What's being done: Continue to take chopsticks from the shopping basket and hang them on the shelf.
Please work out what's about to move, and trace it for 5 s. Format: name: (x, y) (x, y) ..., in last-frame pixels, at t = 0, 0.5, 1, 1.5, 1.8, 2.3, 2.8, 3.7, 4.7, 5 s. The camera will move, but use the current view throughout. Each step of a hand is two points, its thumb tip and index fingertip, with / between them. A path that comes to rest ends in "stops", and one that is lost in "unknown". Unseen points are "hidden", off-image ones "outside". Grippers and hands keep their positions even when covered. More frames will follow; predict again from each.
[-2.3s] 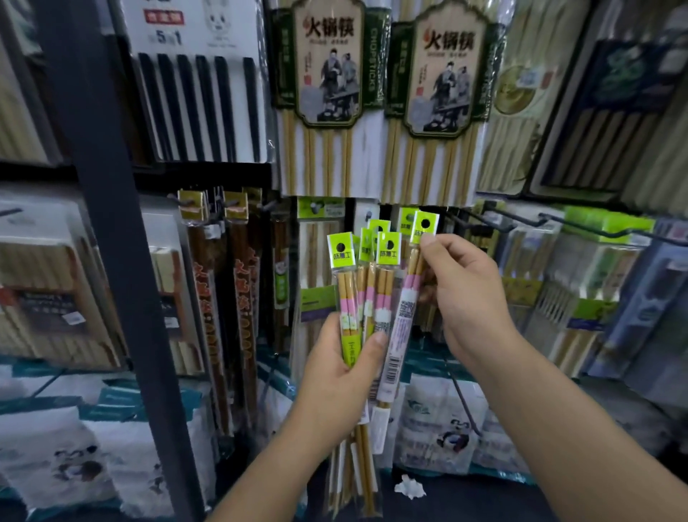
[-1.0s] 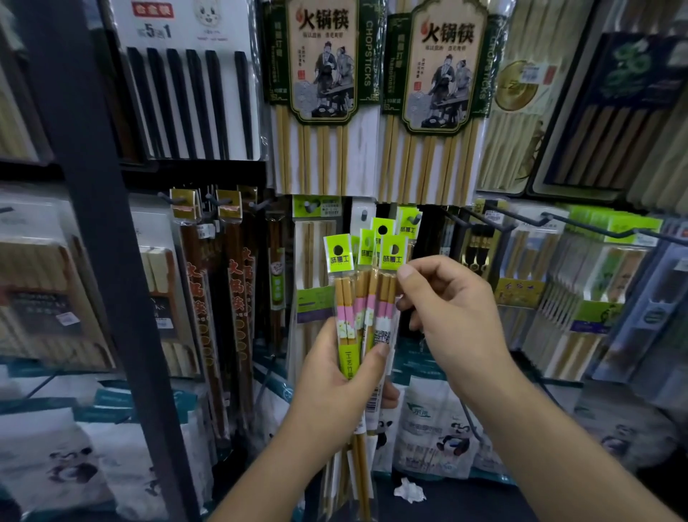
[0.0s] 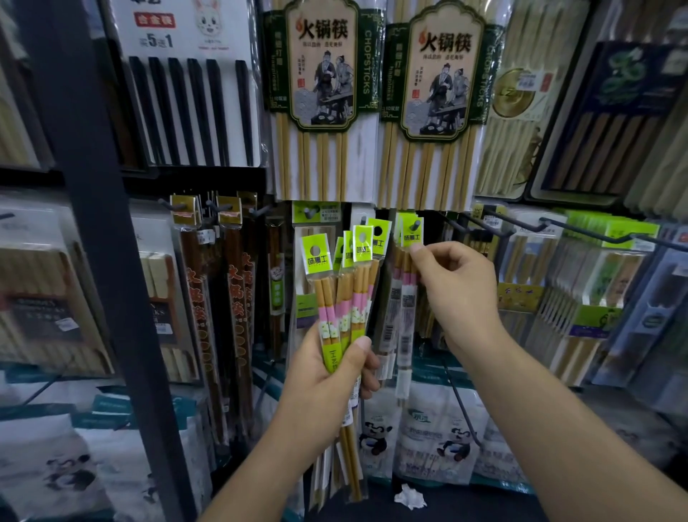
bunch of green-tagged chopstick packs: (342, 350) (347, 357) (336, 349) (343, 353) (342, 356) (325, 353) (333, 360) (338, 361) (347, 360) (336, 359)
green-tagged chopstick pack: hidden (377, 346) (411, 339) (397, 310) hidden hidden hidden hidden hidden hidden
green-tagged chopstick pack: hidden hidden (350, 349) (362, 348) (367, 348) (397, 331) (404, 332) hidden hidden hidden
green-tagged chopstick pack: hidden hidden hidden hidden hidden hidden (347, 355) (384, 339) (395, 330) hidden
green-tagged chopstick pack: hidden hidden hidden hidden hidden hidden hidden hidden (360, 360) (385, 334)
left hand: (361, 339)/(364, 341) (374, 343)/(378, 326) (351, 336)/(356, 332) (365, 343)/(366, 334) (374, 344)/(372, 330) (345, 331)/(352, 350) (353, 328)/(358, 348) (357, 336)/(372, 344) (371, 339)/(376, 345) (350, 334)/(368, 341)
right hand: (416, 241)/(412, 256) (397, 257)/(387, 271) (425, 232)/(415, 256) (418, 243)/(412, 266) (393, 260)/(383, 274) (419, 235)/(406, 254) (421, 239)/(411, 263) (417, 246)/(400, 261) (383, 278)/(375, 287) (412, 247)/(400, 266)

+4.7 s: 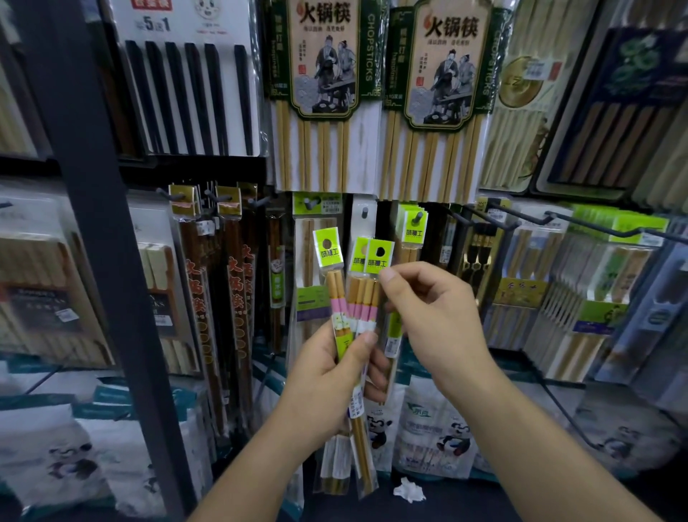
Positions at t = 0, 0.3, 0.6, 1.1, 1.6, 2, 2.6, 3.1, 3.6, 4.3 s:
bunch of green-tagged chopstick packs: (347, 353) (336, 352) (332, 351) (340, 350) (342, 350) (338, 352) (339, 355) (393, 349) (406, 332) (400, 309)
green-tagged chopstick pack: (360, 353) (385, 327) (408, 327) (402, 313) hidden hidden hidden hidden hidden hidden
green-tagged chopstick pack: hidden hidden hidden (350, 350) (383, 327) (411, 327) (419, 323) hidden hidden hidden
left hand: (371, 332)/(376, 338) (350, 327)/(368, 334) (343, 322)/(360, 328) (356, 328)/(367, 328) (367, 329)/(389, 324) (355, 334)/(378, 332) (354, 318)/(365, 338) (398, 306)/(411, 314) (404, 307)/(407, 296) (404, 256)/(382, 237)
right hand: (384, 270)/(376, 280) (414, 239)/(402, 258) (426, 224)/(419, 248) (416, 252)/(409, 265) (413, 239)/(406, 253) (423, 220)/(412, 247) (422, 230)/(419, 253) (418, 237)/(410, 252) (428, 227)/(422, 247) (414, 277)/(409, 246)

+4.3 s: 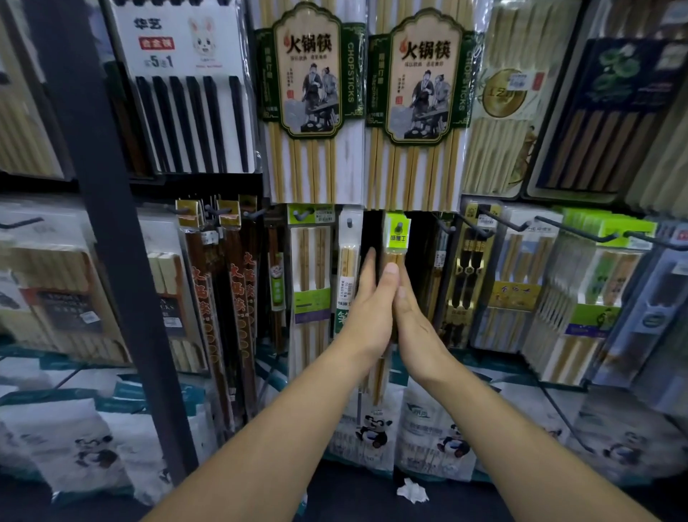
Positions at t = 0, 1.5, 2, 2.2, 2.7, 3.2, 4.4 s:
left hand: (389, 261)/(373, 244) outside outside outside outside outside outside
right hand: (397, 282)/(396, 252) outside outside outside outside outside outside

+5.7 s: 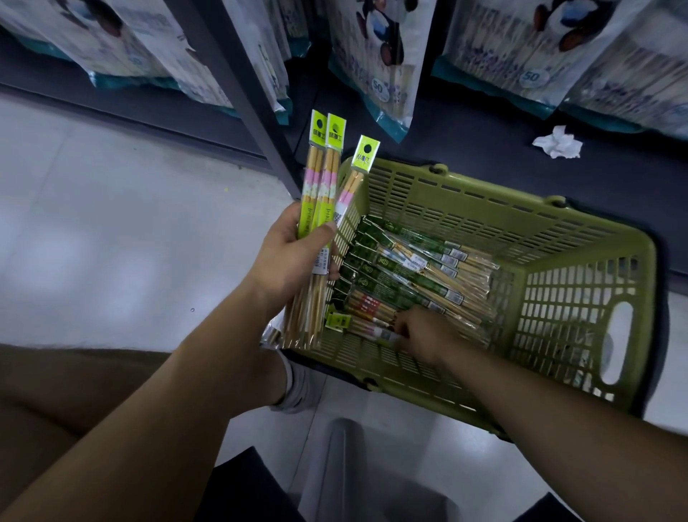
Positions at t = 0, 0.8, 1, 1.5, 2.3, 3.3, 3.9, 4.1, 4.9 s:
second bunch of green-tagged chopstick packs: (317, 231) (315, 233) (320, 230) (338, 241) (317, 226) (331, 224) (439, 137) outside hidden
green-tagged chopstick pack: hidden hidden hidden hidden hidden (404, 258) (485, 136) hidden hidden
left hand: (331, 225)/(334, 214) (329, 225)/(330, 217) (332, 226)/(338, 229) (351, 240)/(348, 219) (333, 226)/(334, 215) (354, 234)/(356, 209) (464, 160)/(458, 79) unknown
right hand: (391, 340)/(398, 338) (397, 322)/(400, 324) (398, 269)/(401, 272) (363, 219)/(359, 245) (393, 346)/(395, 340) (394, 267)/(402, 255) (452, 138)/(488, 127) unknown

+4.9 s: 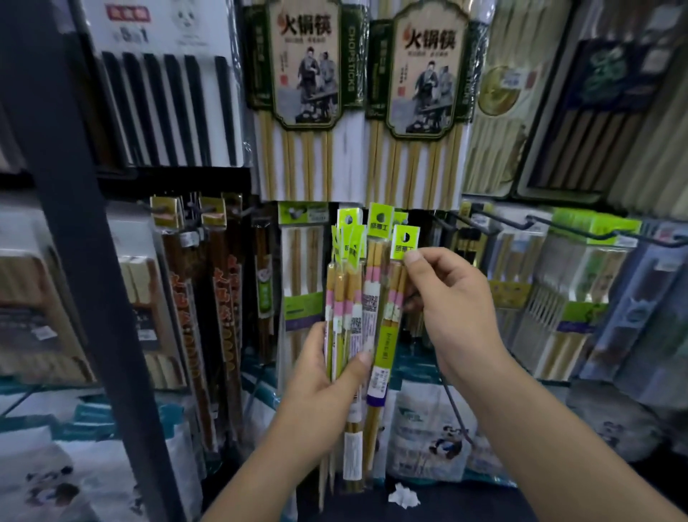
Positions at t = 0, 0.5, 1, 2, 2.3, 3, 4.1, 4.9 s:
second bunch of green-tagged chopstick packs: (344, 355) (337, 353) (344, 355) (335, 356) (337, 357) (334, 361) (343, 368) (328, 368)
green-tagged chopstick pack: (386, 344) (396, 328) (389, 302) hidden hidden hidden hidden hidden
green-tagged chopstick pack: (368, 323) (360, 322) (371, 323) (396, 334) (393, 319) hidden hidden hidden
green-tagged chopstick pack: hidden hidden hidden hidden hidden (351, 344) (362, 362) (393, 330)
left hand: (371, 347)/(324, 302) (360, 354)/(329, 304) (374, 364)/(362, 332) (362, 358)/(365, 335) (365, 362)/(361, 348) (367, 358)/(364, 357) (377, 371)/(377, 359) (352, 354)/(351, 349)
right hand: (408, 249)/(395, 264) (409, 233)/(398, 254) (410, 241)/(407, 253) (407, 231)/(396, 253) (404, 240)/(398, 259) (396, 249)/(384, 266) (386, 265)/(378, 277) (410, 234)/(401, 256)

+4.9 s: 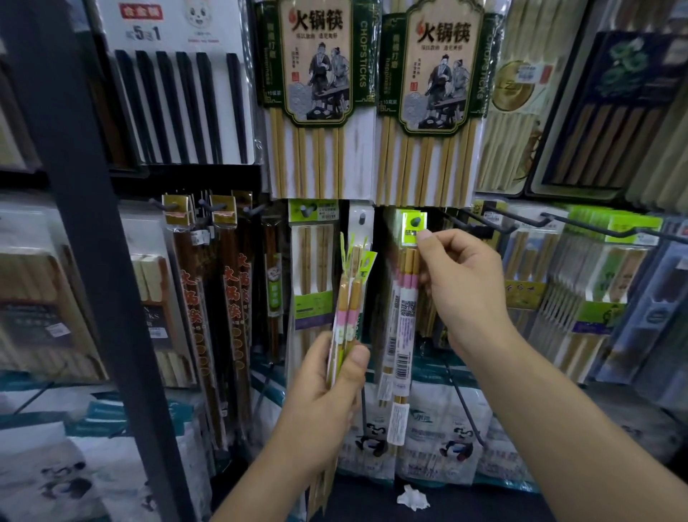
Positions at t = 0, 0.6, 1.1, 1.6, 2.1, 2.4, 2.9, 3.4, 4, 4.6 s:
second bunch of green-tagged chopstick packs: (340, 366) (349, 365) (329, 357) (323, 360) (336, 366) (339, 362) (344, 364) (335, 363) (334, 365) (356, 369)
green-tagged chopstick pack: hidden (365, 365) (403, 335) (392, 338) (401, 338) (402, 329) (404, 323) hidden hidden hidden
green-tagged chopstick pack: hidden hidden hidden hidden (347, 360) (351, 358) (358, 358) (406, 336) (409, 332) (401, 325)
left hand: (364, 352)/(363, 347) (366, 349)/(382, 346) (344, 343)/(361, 345) (322, 323)/(341, 346) (353, 347)/(364, 353) (357, 349)/(369, 344) (361, 350)/(373, 355) (359, 347)/(367, 372) (366, 345)/(362, 370) (363, 345)/(382, 347)
right hand: (422, 230)/(414, 253) (380, 280)/(373, 292) (427, 239)/(411, 258) (416, 245)/(407, 266) (420, 236)/(412, 261) (425, 226)/(414, 257) (422, 243)/(427, 261) (428, 232)/(415, 254) (421, 234)/(417, 259) (388, 269)/(382, 278)

